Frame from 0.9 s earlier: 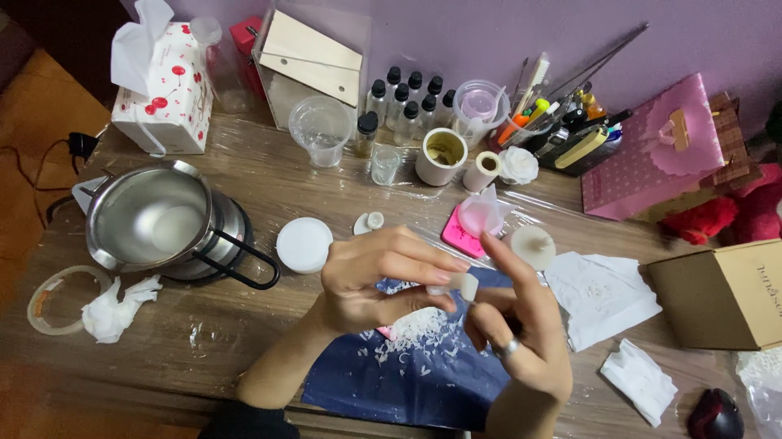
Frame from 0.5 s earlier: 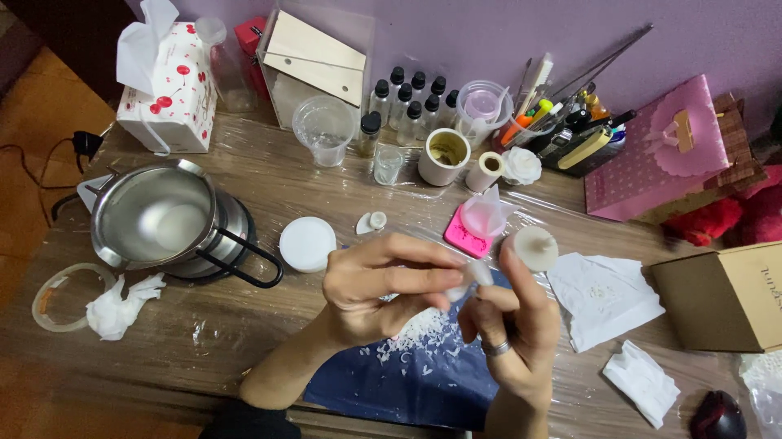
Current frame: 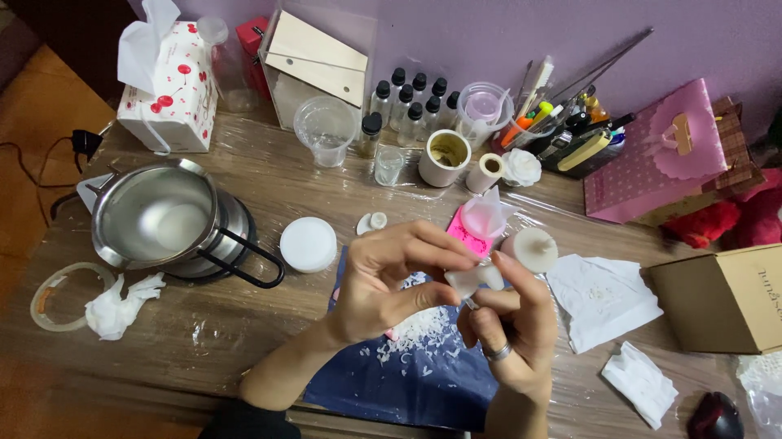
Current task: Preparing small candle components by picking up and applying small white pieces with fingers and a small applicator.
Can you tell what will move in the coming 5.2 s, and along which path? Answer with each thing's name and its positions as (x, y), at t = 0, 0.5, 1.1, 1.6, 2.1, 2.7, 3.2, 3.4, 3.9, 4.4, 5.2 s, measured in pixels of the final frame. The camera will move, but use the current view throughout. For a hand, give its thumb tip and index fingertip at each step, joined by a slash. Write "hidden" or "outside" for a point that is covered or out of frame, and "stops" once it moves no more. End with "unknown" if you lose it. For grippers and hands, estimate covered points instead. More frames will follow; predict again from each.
small translucent white candle mold piece: (473, 280) (470, 284) (474, 304) (478, 295) (462, 270) (468, 289) (467, 287) (467, 291) (470, 280) (469, 277) (455, 299)
left hand: (457, 297)/(463, 265) (465, 317)/(457, 278) (470, 335)/(459, 300) (481, 322)/(469, 292) (460, 299)/(461, 260) (457, 310)/(460, 288) (458, 311)/(456, 277) (455, 309)/(456, 292) (467, 306)/(456, 278) (473, 305)/(452, 282) (464, 347)/(475, 270)
right hand: (483, 314)/(501, 261) (484, 310)/(494, 267) (485, 317)/(490, 286) (497, 302)/(500, 277) (476, 292)/(474, 238) (475, 307)/(469, 268) (472, 311)/(470, 254) (474, 311)/(469, 267) (479, 289)/(473, 250) (496, 283)/(477, 246) (473, 307)/(485, 244)

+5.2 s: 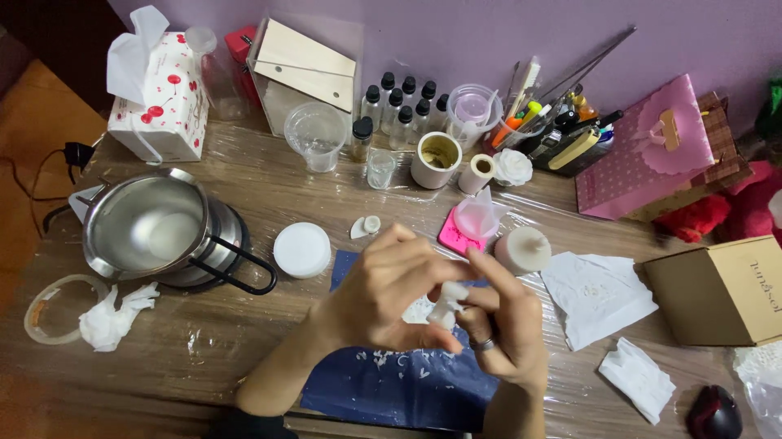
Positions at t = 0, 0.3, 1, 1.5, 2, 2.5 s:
small translucent white candle mold piece: (447, 305) (442, 319) (445, 323) (446, 273) (443, 277) (467, 278)
left hand: (456, 354)/(466, 275) (468, 364)/(456, 294) (468, 368)/(440, 304) (439, 288)/(439, 298) (429, 293)/(432, 308) (485, 297)/(449, 266)
right hand: (466, 312)/(477, 249) (458, 319)/(466, 307) (473, 314)/(454, 321) (483, 286)/(459, 280) (479, 295)/(458, 286) (470, 303)/(483, 275)

